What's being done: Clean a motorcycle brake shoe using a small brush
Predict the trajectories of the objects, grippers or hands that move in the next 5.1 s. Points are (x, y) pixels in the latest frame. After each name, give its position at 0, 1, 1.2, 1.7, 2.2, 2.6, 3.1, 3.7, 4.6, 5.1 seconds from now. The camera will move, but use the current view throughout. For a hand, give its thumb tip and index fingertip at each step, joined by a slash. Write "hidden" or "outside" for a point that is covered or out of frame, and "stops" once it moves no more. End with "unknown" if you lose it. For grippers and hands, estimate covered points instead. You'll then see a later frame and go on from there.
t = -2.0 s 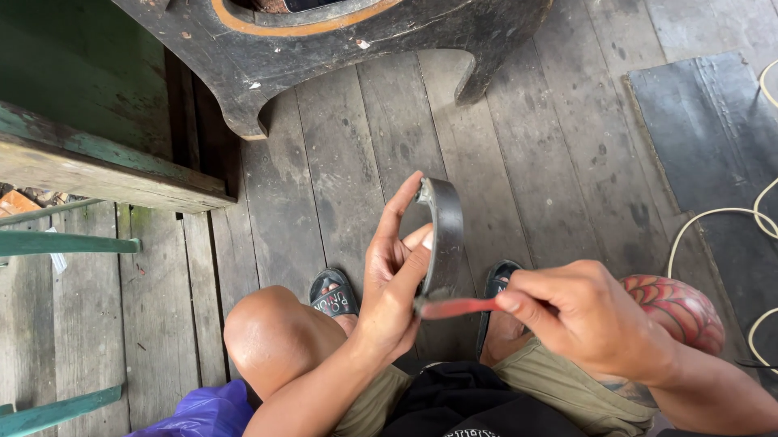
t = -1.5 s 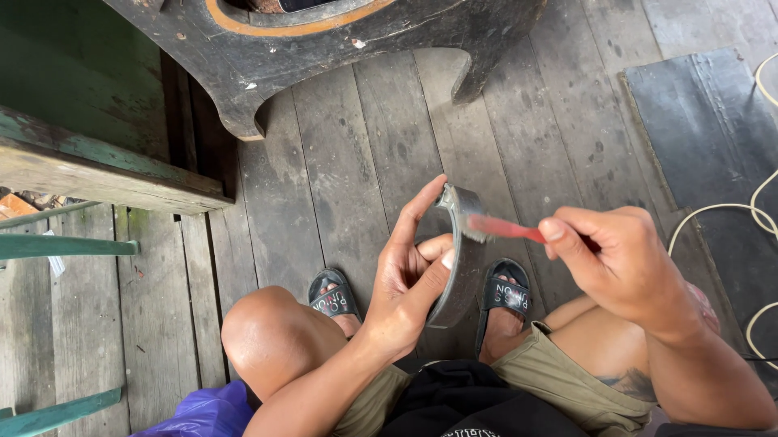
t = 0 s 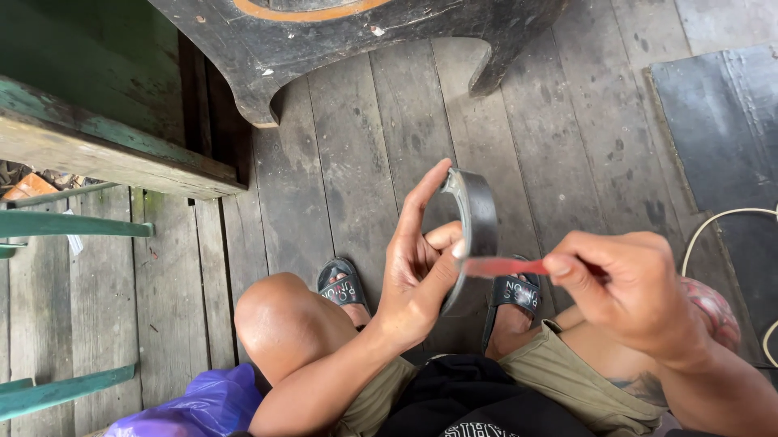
curved metal brake shoe: (478, 238) (505, 267) (491, 261) (456, 232) (467, 236) (487, 249) (477, 250) (485, 248) (498, 267) (452, 233)
small red brush: (520, 267) (542, 206) (529, 213) (481, 283) (507, 269) (535, 229) (527, 233) (543, 227) (550, 219) (507, 284)
left hand: (465, 242)/(445, 165) (490, 275)/(482, 187) (477, 263)/(468, 180) (450, 226)/(436, 169) (456, 235)/(446, 168) (473, 250)/(457, 171) (468, 249)/(449, 171) (470, 253)/(447, 171) (478, 274)/(461, 181) (438, 237)/(412, 162)
right hand: (552, 262)/(562, 282) (572, 208)/(579, 245) (562, 223)/(593, 256) (509, 286)/(547, 302) (537, 265)/(551, 281) (563, 224)/(590, 260) (553, 235)/(598, 265) (574, 238)/(572, 258) (575, 217)/(592, 263) (525, 279)/(561, 302)

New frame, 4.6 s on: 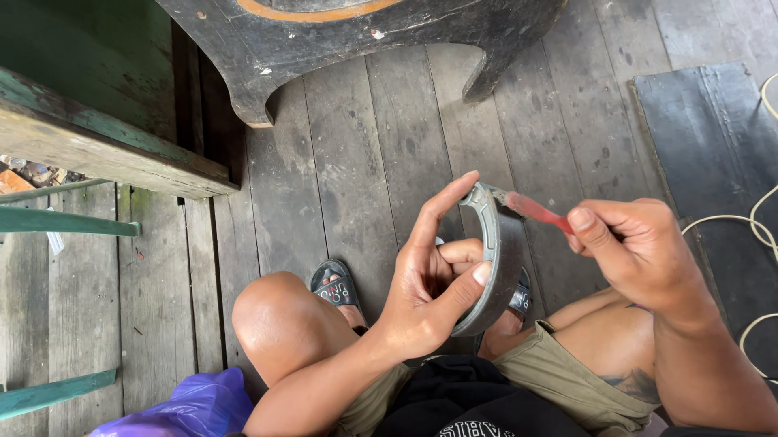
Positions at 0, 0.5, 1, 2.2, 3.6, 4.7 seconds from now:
curved metal brake shoe: (504, 260) (458, 228) (480, 237) (482, 225) (434, 221) (458, 250)
small red brush: (550, 217) (508, 280) (526, 284) (537, 254) (486, 290) (545, 245)
left hand: (486, 266)/(468, 176) (446, 231)/(419, 158) (465, 241)/(441, 164) (471, 241)/(437, 161) (415, 218)/(377, 170) (464, 255)/(499, 195)
right hand: (575, 214)/(590, 260) (527, 275)/(560, 298) (544, 271)/(570, 295) (555, 253)/(563, 276) (506, 289)/(530, 295) (570, 243)/(571, 255)

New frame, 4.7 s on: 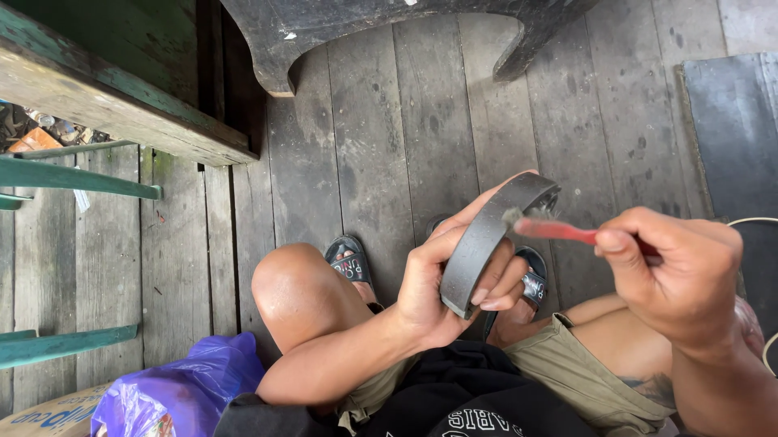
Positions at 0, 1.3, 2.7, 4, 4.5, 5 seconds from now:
curved metal brake shoe: (484, 233) (475, 229) (468, 219) (488, 205) (532, 226) (536, 240)
small red brush: (576, 234) (534, 274) (550, 291) (602, 268) (608, 235) (590, 223)
left hand: (491, 238)/(533, 177) (486, 224)/(474, 245) (455, 194)/(447, 158) (477, 210)/(409, 143) (530, 257)/(468, 158) (538, 268)/(487, 191)
right hand: (605, 234)/(602, 248) (559, 273)/(565, 284) (583, 285)/(595, 296) (630, 268)/(626, 270) (621, 235)/(631, 245) (607, 225)/(618, 250)

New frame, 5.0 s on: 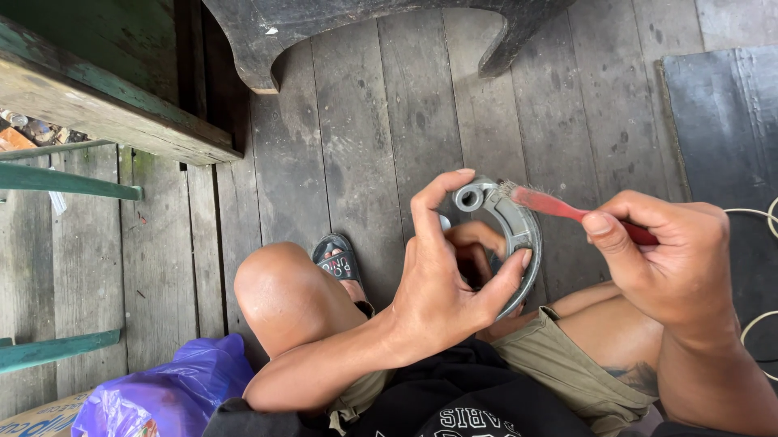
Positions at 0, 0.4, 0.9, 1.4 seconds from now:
curved metal brake shoe: (520, 231) (492, 213) (462, 198) (469, 204)
small red brush: (574, 214) (557, 222) (556, 271) (568, 256)
left hand: (523, 259)/(470, 183) (484, 217)/(424, 190) (443, 189)/(370, 170) (452, 198)/(377, 177)
right hand: (590, 215)/(601, 240) (573, 232)/(586, 252) (576, 274)/(583, 289) (590, 259)/(594, 275)

